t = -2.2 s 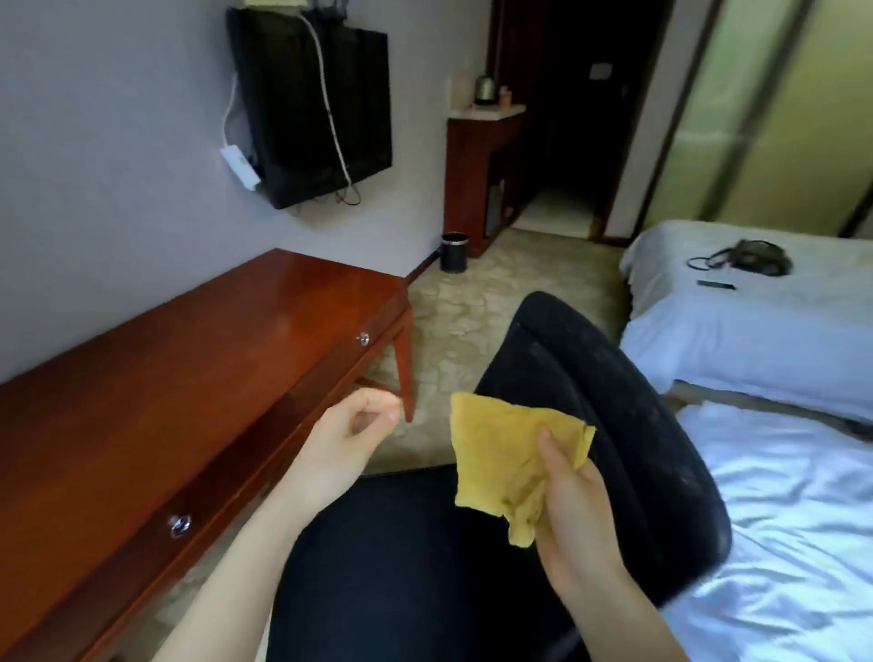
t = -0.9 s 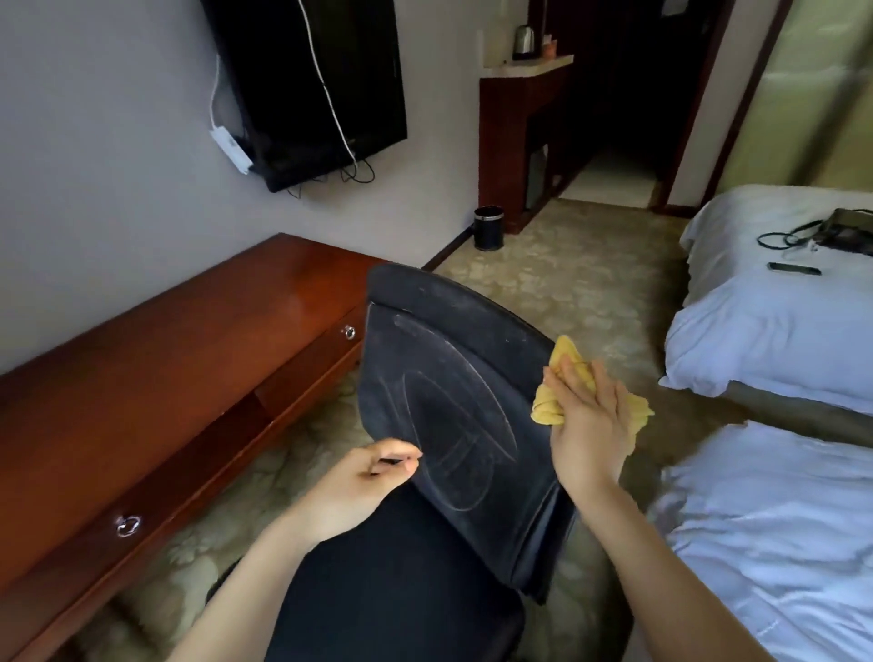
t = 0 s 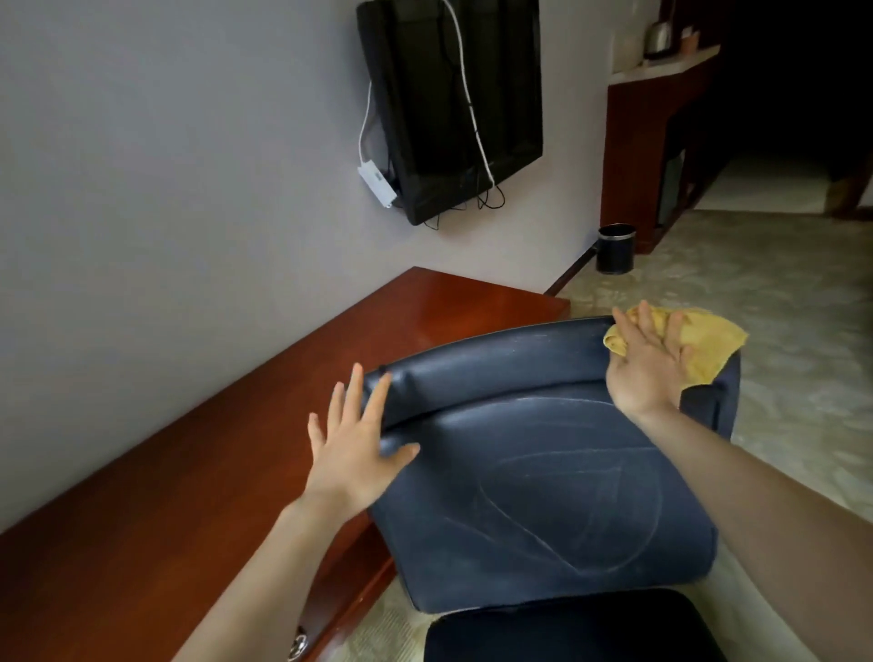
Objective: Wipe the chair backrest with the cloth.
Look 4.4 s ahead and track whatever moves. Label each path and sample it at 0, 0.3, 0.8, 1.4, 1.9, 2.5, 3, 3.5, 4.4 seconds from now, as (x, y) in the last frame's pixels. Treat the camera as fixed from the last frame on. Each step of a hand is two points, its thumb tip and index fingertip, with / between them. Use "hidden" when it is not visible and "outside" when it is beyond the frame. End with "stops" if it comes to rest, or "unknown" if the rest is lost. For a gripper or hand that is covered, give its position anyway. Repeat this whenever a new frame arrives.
yellow cloth: (686, 341) (583, 336) (465, 356) (300, 465) outside hidden hidden outside hidden
black leather office chair: (546, 498) (463, 508) (388, 589) outside outside outside outside outside outside
left hand: (415, 436)/(384, 365) (357, 466)/(315, 386) (238, 627)/(189, 510) outside unknown
right hand: (622, 351)/(618, 304) (533, 350)/(526, 308) (427, 383)/(409, 344) (249, 525)/(218, 479) outside unknown

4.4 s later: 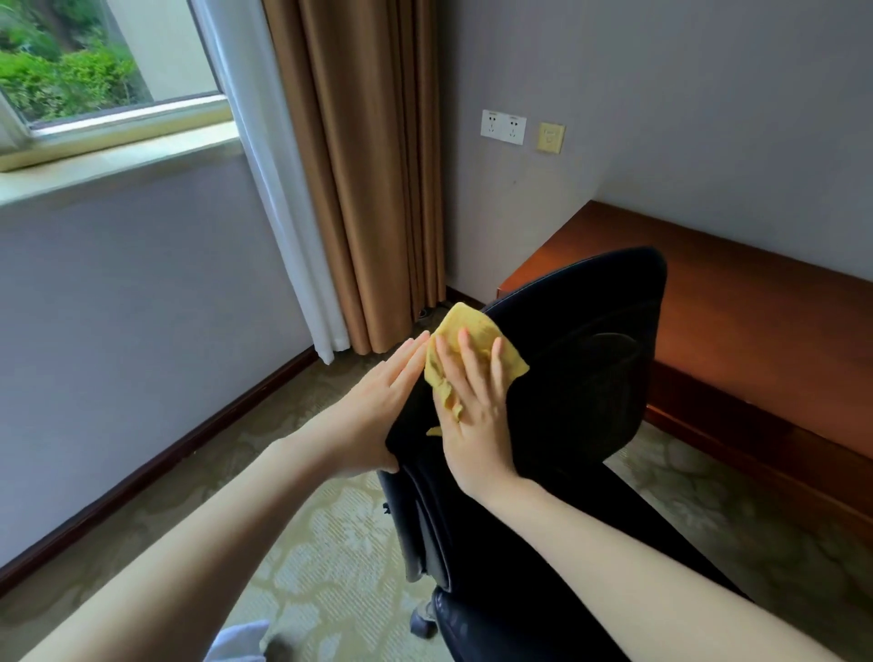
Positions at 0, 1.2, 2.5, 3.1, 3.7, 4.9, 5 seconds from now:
yellow cloth: (471, 352) (437, 341) (637, 318) (506, 404) (662, 303) (481, 439) (499, 422)
black leather office chair: (552, 437) (535, 449) (533, 425) (555, 417) (548, 426) (566, 420) (569, 421)
left hand: (402, 464)/(429, 331) (330, 441)/(351, 350) (530, 346)/(547, 323) (525, 347)/(541, 326) (524, 345)/(540, 322) (513, 336)/(522, 296) (486, 356)/(487, 297)
right hand: (437, 387)/(437, 334) (419, 366)/(406, 333) (622, 329)/(643, 306) (491, 416)/(514, 375) (665, 311)/(686, 284) (474, 444)/(481, 406) (482, 432)/(503, 389)

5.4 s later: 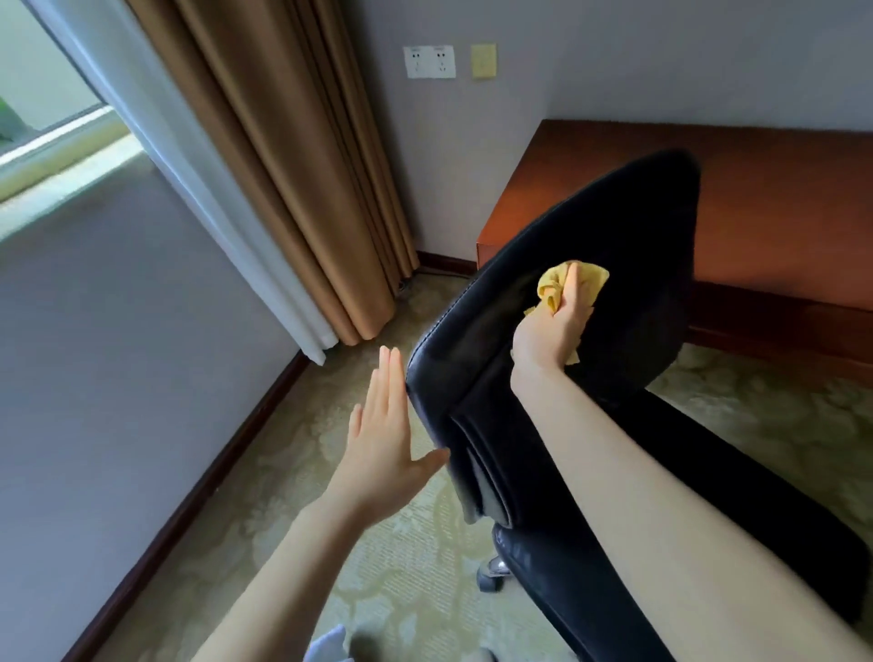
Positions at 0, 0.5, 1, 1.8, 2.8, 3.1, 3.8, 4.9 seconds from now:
yellow cloth: (566, 289) (461, 293) (477, 274) (775, 298) (755, 305) (819, 318) (615, 276) (657, 280)
black leather office chair: (580, 382) (542, 356) (578, 326) (730, 316) (732, 291) (753, 296) (691, 325) (681, 336)
left hand: (453, 441)/(392, 343) (430, 401)/(408, 316) (446, 329)/(442, 263) (702, 348)/(666, 286) (701, 319)/(689, 247) (701, 322)/(688, 250) (675, 395)/(620, 358) (787, 357)/(684, 379)
right hand: (548, 309)/(573, 268) (453, 320)/(436, 273) (486, 303)/(446, 272) (830, 322)/(761, 312) (779, 320)/(732, 318) (863, 330)/(814, 334) (633, 290)/(605, 303) (685, 283)/(642, 297)

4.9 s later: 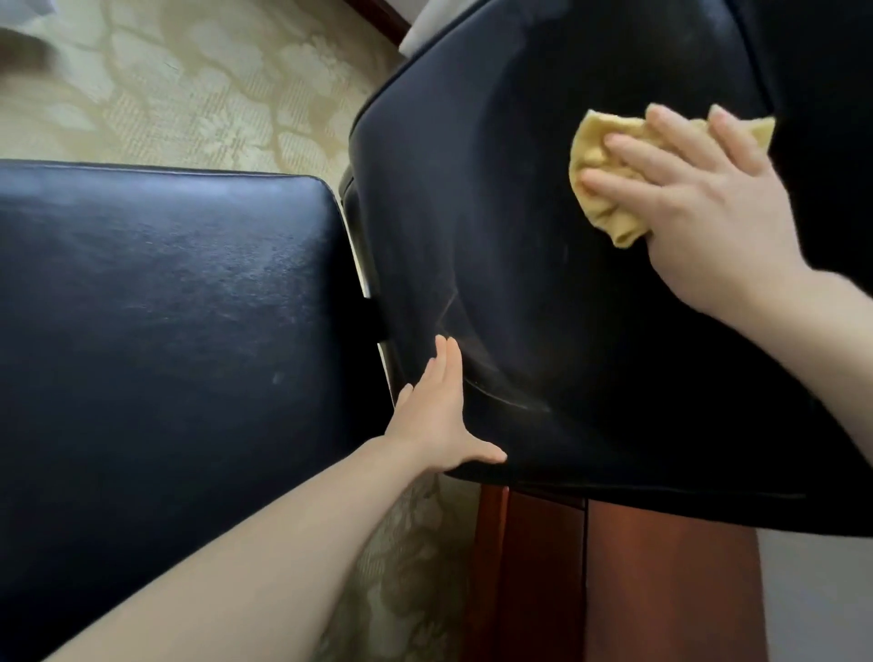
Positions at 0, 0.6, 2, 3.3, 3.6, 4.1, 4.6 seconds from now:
yellow cloth: (648, 166) (503, 191) (634, 36) (586, 179) (475, 248) (557, 355) (505, 222)
black leather office chair: (532, 273) (519, 315) (561, 297) (562, 369) (527, 384) (532, 409) (489, 391)
left hand: (507, 454)/(452, 329) (499, 442)/(452, 328) (536, 355)/(484, 243) (526, 431)/(501, 308) (453, 384)/(414, 344) (426, 487)/(410, 373) (449, 491)/(409, 375)
right hand: (651, 206)/(601, 181) (484, 242)/(450, 206) (614, 66)/(578, 50) (566, 212)/(539, 178) (444, 291)/(437, 250) (590, 411)/(533, 392) (483, 256)/(464, 228)

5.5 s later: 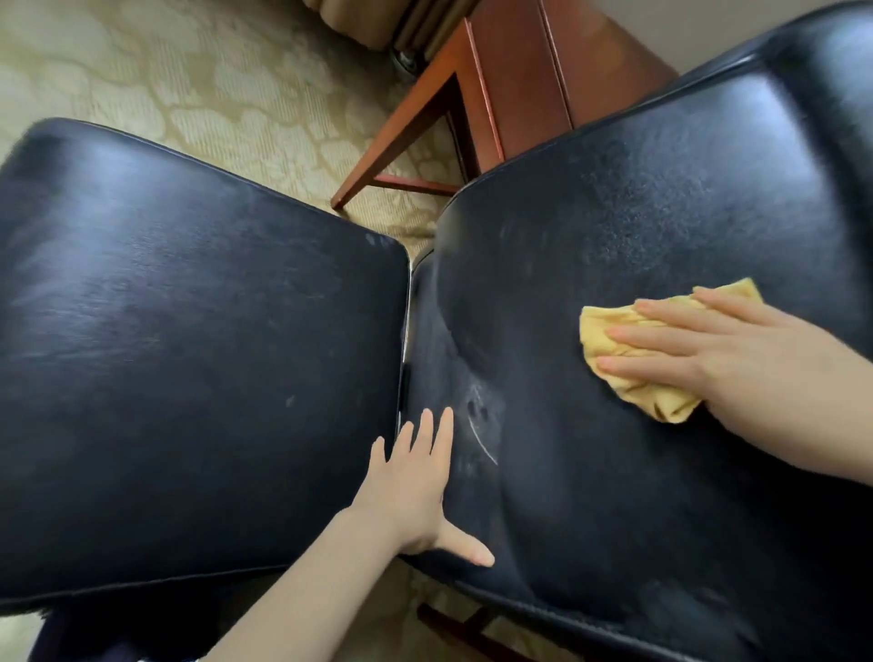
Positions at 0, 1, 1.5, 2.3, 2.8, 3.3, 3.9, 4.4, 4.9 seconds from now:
yellow cloth: (655, 348) (478, 414) (580, 329) (430, 287) (520, 391) (529, 214) (438, 450) (569, 431) (450, 354)
black leather office chair: (573, 375) (555, 364) (554, 353) (503, 344) (554, 362) (531, 349) (534, 365) (550, 367) (516, 356)
left hand: (493, 558)/(444, 403) (480, 559)/(445, 425) (484, 559)/(451, 423) (484, 556)/(459, 409) (487, 556)/(446, 416) (491, 547)/(434, 421) (463, 542)/(374, 456) (491, 545)/(391, 460) (448, 536)/(348, 468)
right hand: (705, 371)/(609, 356) (463, 472)/(458, 448) (596, 355)/(551, 345) (410, 346)/(416, 318) (501, 441)/(466, 398) (520, 258)/(489, 226) (416, 506)/(420, 473) (611, 476)/(532, 455) (433, 410)/(433, 383)

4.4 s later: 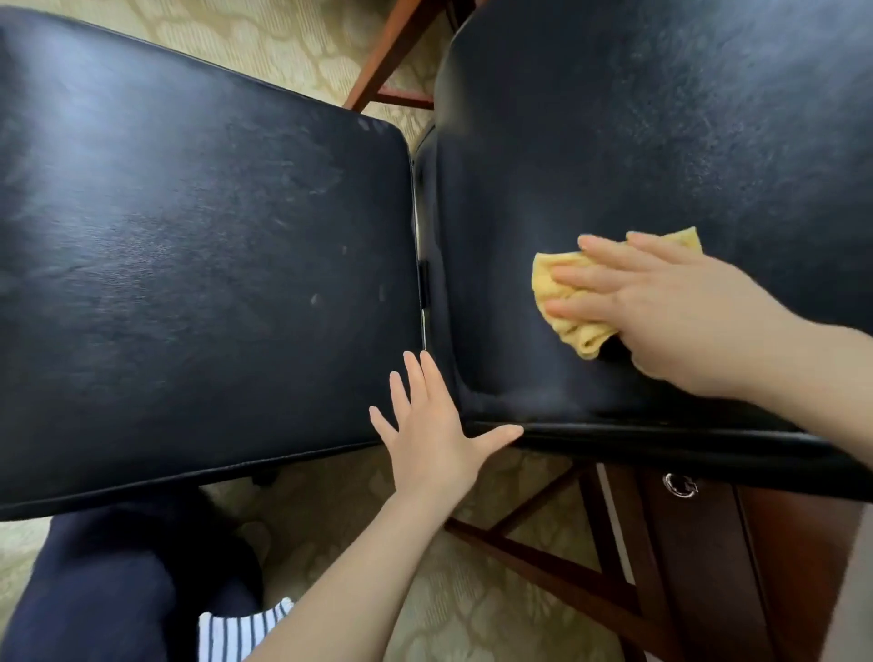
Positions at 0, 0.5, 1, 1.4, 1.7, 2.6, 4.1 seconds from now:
yellow cloth: (600, 287) (472, 242) (484, 379) (828, 350) (825, 305) (450, 104) (551, 359)
black leather office chair: (580, 225) (541, 235) (575, 248) (669, 241) (650, 244) (506, 207) (629, 206)
left hand: (518, 416)/(416, 345) (475, 417)/(373, 354) (413, 431)/(364, 364) (463, 427)/(408, 356) (475, 429)/(439, 343) (385, 296)/(344, 223) (467, 316)/(471, 235)
right hand: (646, 324)/(561, 319) (456, 299)/(454, 278) (461, 427)/(460, 401) (822, 384)/(759, 324) (768, 338)/(748, 273) (434, 145)/(439, 133) (549, 426)/(525, 372)

